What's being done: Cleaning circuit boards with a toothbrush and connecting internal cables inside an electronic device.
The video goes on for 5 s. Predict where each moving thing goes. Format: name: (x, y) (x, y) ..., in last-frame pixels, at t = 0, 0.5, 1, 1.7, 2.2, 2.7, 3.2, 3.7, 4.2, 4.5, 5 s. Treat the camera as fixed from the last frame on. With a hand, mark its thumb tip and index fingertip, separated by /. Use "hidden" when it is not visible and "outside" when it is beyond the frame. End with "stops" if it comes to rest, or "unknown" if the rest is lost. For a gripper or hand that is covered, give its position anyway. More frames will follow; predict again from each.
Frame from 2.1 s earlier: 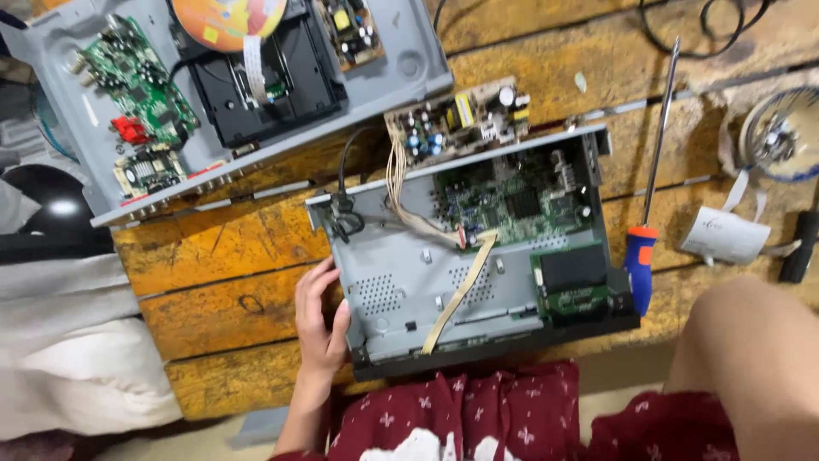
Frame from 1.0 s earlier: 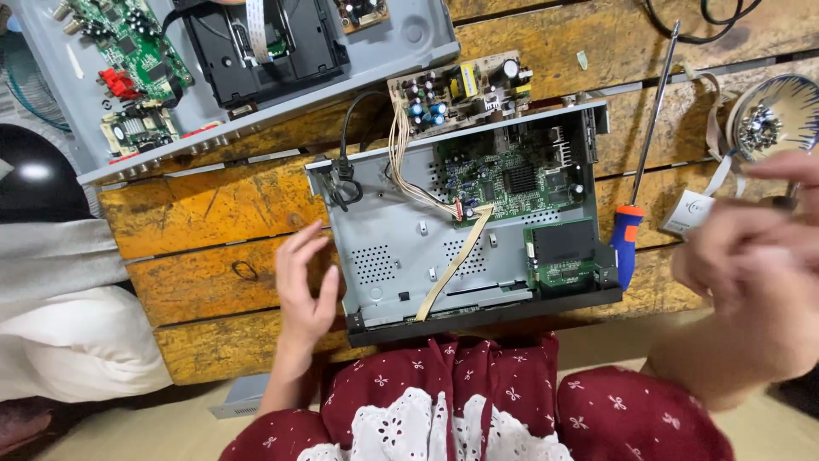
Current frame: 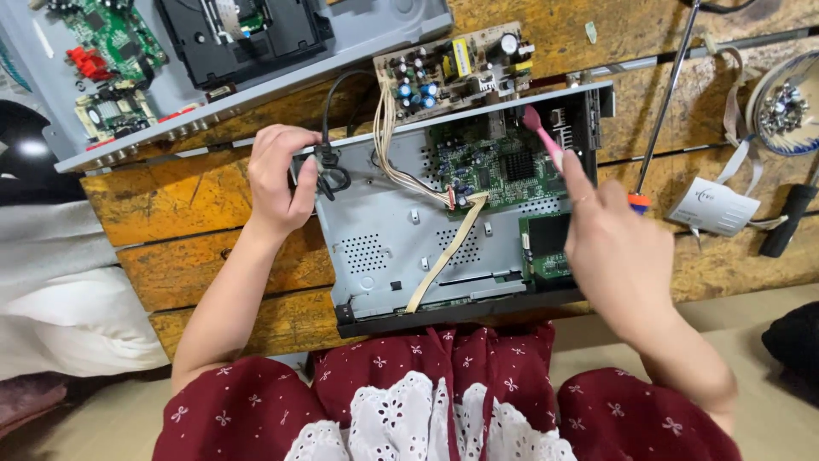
pink and white toothbrush: (555, 154) (573, 185) (630, 181) (603, 193) (648, 194) (628, 199) (622, 193) (628, 228) (596, 227) (599, 222) (752, 259)
left hand: (318, 160)/(317, 143) (320, 159)/(317, 140) (324, 161)/(322, 141) (321, 159)/(319, 137) (322, 161)/(320, 139) (318, 159)/(315, 137) (340, 189)/(315, 137) (346, 184)/(315, 135) (341, 184)/(316, 139) stops
right hand: (590, 208)/(582, 155) (602, 232)/(595, 175) (650, 223)/(649, 180) (630, 237)/(621, 195) (660, 247)/(659, 204) (641, 251)/(632, 208) (638, 242)/(638, 202) (658, 261)/(651, 231) (636, 257)/(621, 227) (645, 244)/(628, 214) (757, 294)/(767, 261)

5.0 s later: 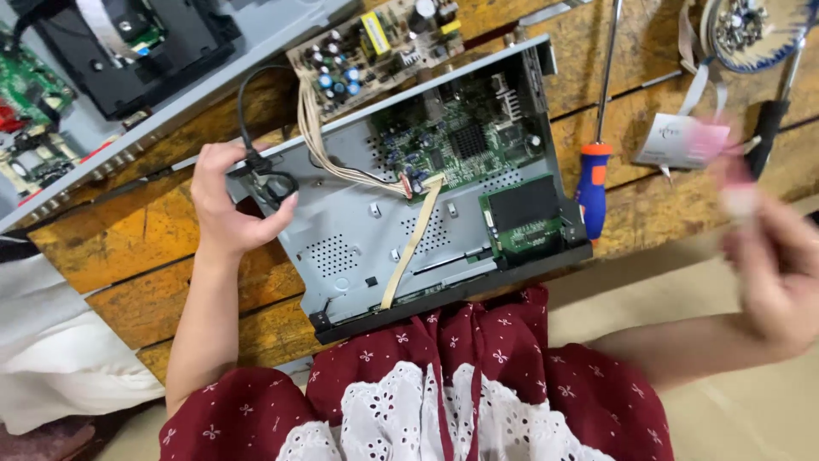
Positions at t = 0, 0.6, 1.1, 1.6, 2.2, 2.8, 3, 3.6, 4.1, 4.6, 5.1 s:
pink and white toothbrush: (736, 192) (620, 139) stops
white flat ribbon cable with blue ends: (695, 91) (695, 91) (761, 125) (503, 317) (503, 200) (593, 198) (573, 180) (562, 238) (548, 241) (548, 236) (544, 234)
left hand: (288, 190)/(245, 150) (291, 183)/(244, 141) (289, 186)/(242, 145) (423, 272)/(450, 265) (506, 246)/(503, 252) (546, 244)/(538, 244) (534, 222)/(539, 211) (501, 206)/(504, 202) (450, 160)/(451, 162) (447, 157)/(446, 153) (451, 175)/(447, 165)
right hand: (746, 228)/(752, 191) (685, 182)/(707, 148) (766, 202)/(774, 197) (553, 306)/(554, 311) (532, 250)/(524, 228) (553, 243)/(541, 223) (549, 226)/(550, 211) (509, 220)/(518, 210) (511, 216)/(521, 221) (504, 217)/(518, 222) (504, 219)/(515, 220)

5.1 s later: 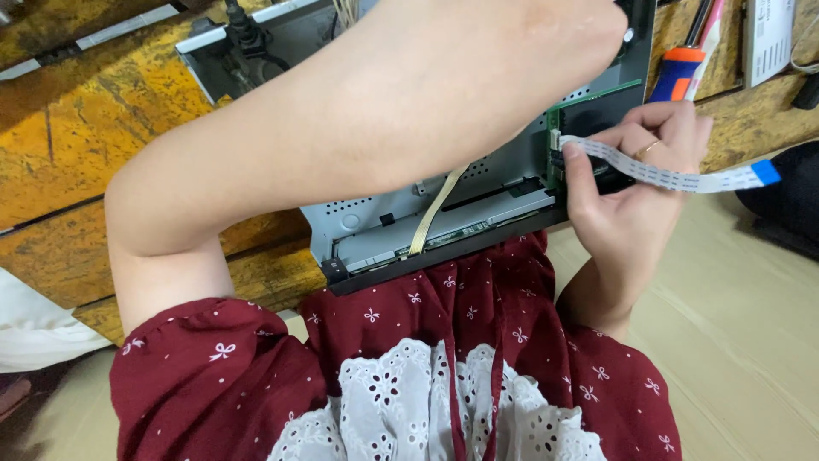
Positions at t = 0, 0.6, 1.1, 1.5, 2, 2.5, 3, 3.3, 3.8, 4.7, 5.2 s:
white flat ribbon cable with blue ends: (663, 178) (668, 153) (646, 203) (657, 174) (664, 178) (624, 205) (652, 193) (653, 194) (625, 211) (608, 188) (596, 171)
left hand: (554, 79)/(555, 60) (543, 81)/(549, 61) (518, 58)/(522, 71) (509, 63)/(513, 77) (515, 60)/(530, 67) (509, 62)/(521, 61) (528, 56)/(523, 53) (511, 57)/(525, 55) (514, 63)/(515, 63) (642, 183)/(629, 200) (574, 198)/(584, 187)
right hand: (566, 148)/(580, 150) (565, 149)/(582, 142) (558, 154)/(571, 142) (555, 153)/(570, 156) (560, 149)/(578, 153) (550, 152)/(566, 157) (554, 159)/(568, 159) (558, 159)/(575, 163) (553, 160)/(575, 168) (574, 185)/(575, 184) (551, 187)/(567, 161)

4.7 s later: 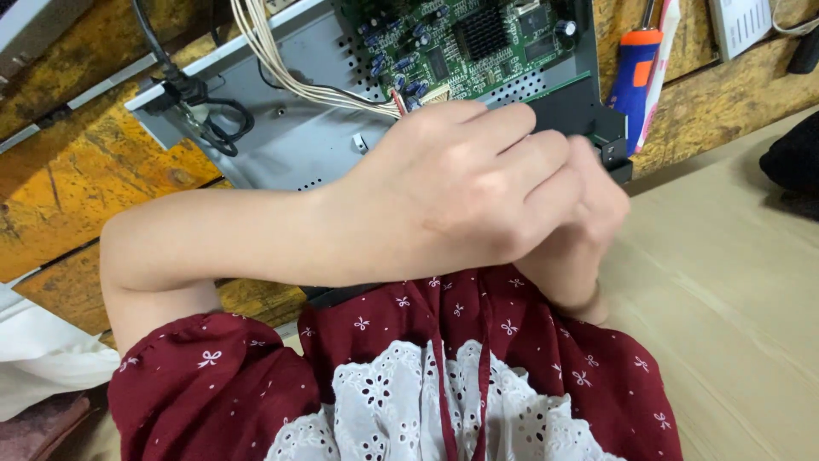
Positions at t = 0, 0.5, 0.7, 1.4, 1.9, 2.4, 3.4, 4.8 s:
white flat ribbon cable with blue ends: (549, 175) (527, 160) (524, 164) (513, 169) (512, 177) (511, 156) (511, 148) (568, 190)
left hand: (556, 168)/(543, 186) (486, 188)/(491, 177) (471, 196)/(491, 178) (486, 231)/(507, 226) (486, 242)/(472, 231) (518, 189)/(508, 182) (510, 154)/(495, 144) (332, 256)/(310, 216)
right hand: (524, 175)/(522, 173) (505, 178)/(511, 152) (513, 175)/(520, 153) (474, 236)/(493, 232) (503, 238)/(498, 222) (692, 199)/(684, 207) (659, 163)/(648, 156) (509, 159)/(508, 148)

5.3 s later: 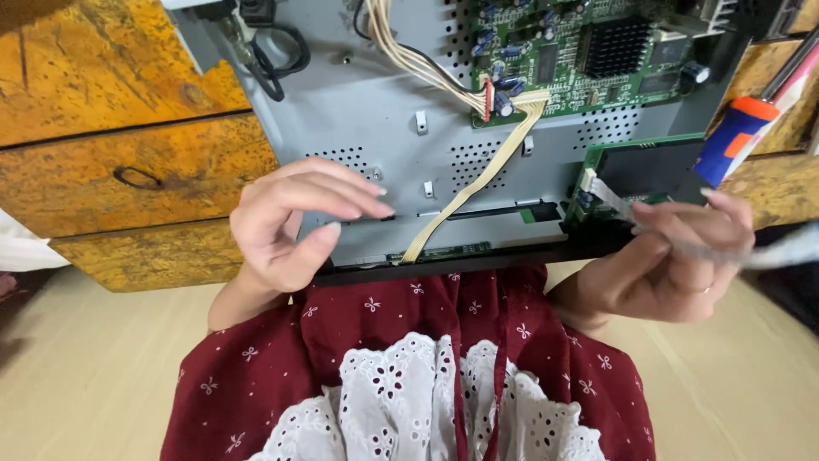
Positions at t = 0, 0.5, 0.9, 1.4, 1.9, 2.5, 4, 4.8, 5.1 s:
white flat ribbon cable with blue ends: (697, 250) (787, 290) (758, 260) (733, 228) (721, 179) (680, 233) (675, 144) (768, 124) (764, 115)
left hand: (349, 231)/(353, 216) (366, 222)/(377, 203) (368, 222)/(381, 203) (369, 226)/(380, 206) (369, 226)/(380, 206) (372, 221)/(384, 202) (370, 231)/(379, 212) stops
right hand: (669, 216)/(645, 204) (726, 257)/(691, 250) (812, 236)/(769, 237) (797, 246)/(775, 222) (702, 145)/(716, 151) (606, 191)/(654, 209) (708, 75)/(698, 66) (748, 123)/(727, 119) (749, 123)/(738, 125)

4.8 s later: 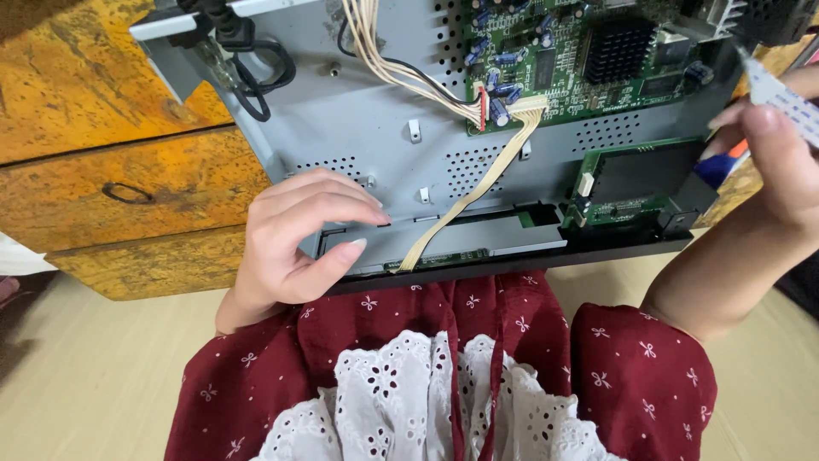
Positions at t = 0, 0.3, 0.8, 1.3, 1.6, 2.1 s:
white flat ribbon cable with blue ends: (793, 109) (788, 98) (794, 110) outside outside outside
left hand: (368, 248)/(378, 224) (369, 249)/(379, 223) (366, 250)/(373, 228) (362, 252)/(377, 233) (388, 287)/(397, 264) (386, 296)/(397, 269)
right hand: (771, 108)/(748, 103) (771, 106)/(759, 109) (755, 114)/(764, 96) (752, 60)/(768, 59) (767, 32)/(777, 56) (815, 55)/(814, 82)

